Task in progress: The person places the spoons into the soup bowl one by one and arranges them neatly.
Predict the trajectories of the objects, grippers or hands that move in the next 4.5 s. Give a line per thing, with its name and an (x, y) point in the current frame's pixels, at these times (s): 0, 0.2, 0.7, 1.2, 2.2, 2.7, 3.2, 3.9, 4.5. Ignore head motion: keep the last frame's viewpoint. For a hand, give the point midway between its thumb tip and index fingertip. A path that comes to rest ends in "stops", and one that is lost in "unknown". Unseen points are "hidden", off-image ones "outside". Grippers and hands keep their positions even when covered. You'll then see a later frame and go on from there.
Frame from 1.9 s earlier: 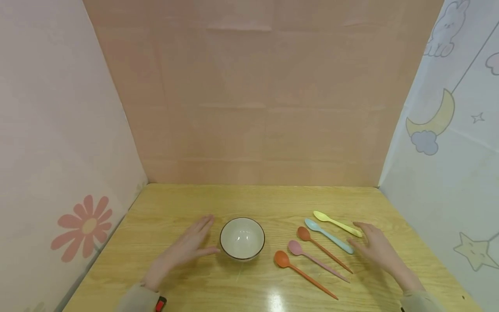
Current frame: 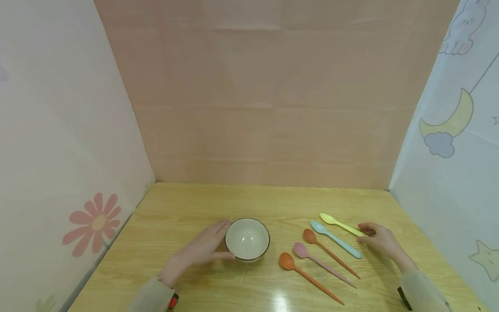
yellow plastic spoon: (342, 224) (342, 224) (342, 224) (341, 225) (341, 224) (341, 225) (339, 221) (324, 215) (311, 214)
right hand: (365, 235) (364, 236) (364, 238) (364, 237) (364, 238) (365, 238) (363, 233) (350, 225) (337, 222)

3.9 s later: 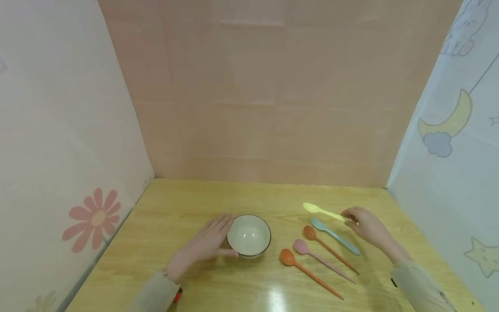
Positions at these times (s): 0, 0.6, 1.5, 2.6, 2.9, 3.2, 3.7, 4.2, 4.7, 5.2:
yellow plastic spoon: (325, 212) (313, 212) (299, 217) (284, 224) (279, 226) (274, 227) (268, 231) (263, 235) stops
right hand: (350, 223) (337, 220) (325, 223) (310, 227) (305, 228) (298, 230) (291, 233) (286, 235) (284, 238) (281, 242)

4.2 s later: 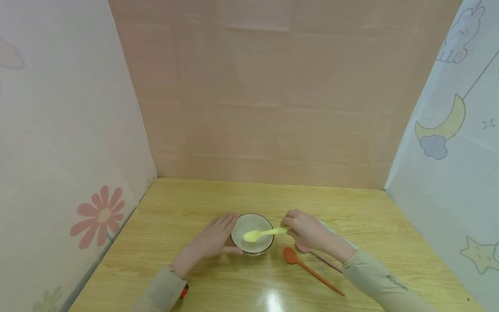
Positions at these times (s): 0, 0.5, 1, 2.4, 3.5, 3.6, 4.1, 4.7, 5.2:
right hand: (290, 233) (288, 235) (285, 239) (295, 235) (320, 232) (322, 232) (337, 232) (349, 236) (352, 242)

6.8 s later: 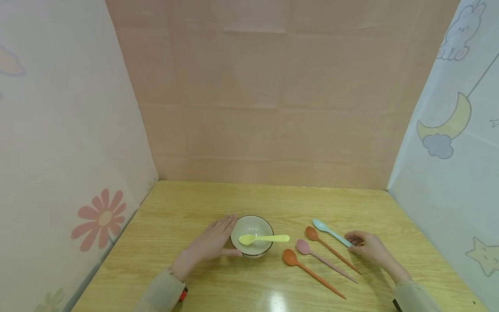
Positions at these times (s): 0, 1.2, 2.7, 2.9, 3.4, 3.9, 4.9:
light blue plastic spoon: (335, 235) (335, 235) (323, 219) (320, 218) (310, 214) (300, 212) (281, 212)
right hand: (353, 247) (353, 247) (340, 230) (337, 228) (328, 223) (320, 220) (302, 218)

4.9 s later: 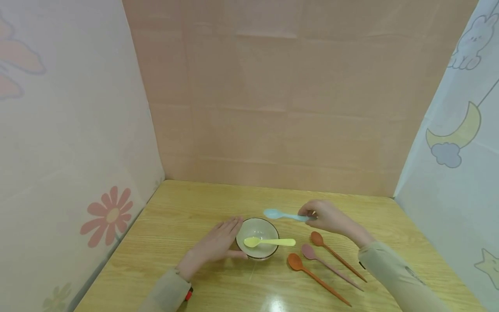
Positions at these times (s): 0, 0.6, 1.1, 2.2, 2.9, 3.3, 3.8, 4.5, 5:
light blue plastic spoon: (288, 216) (278, 222) (271, 227) (268, 234) stops
right hand: (308, 222) (298, 226) (290, 228) (288, 233) (286, 236) (285, 238) (289, 234) (302, 231) (316, 235)

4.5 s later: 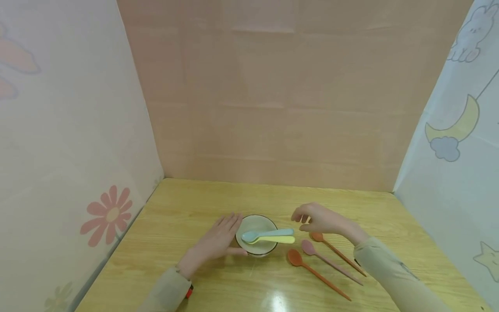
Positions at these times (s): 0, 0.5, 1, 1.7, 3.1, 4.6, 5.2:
right hand: (301, 227) (315, 231) (329, 238) (343, 248) (352, 262) stops

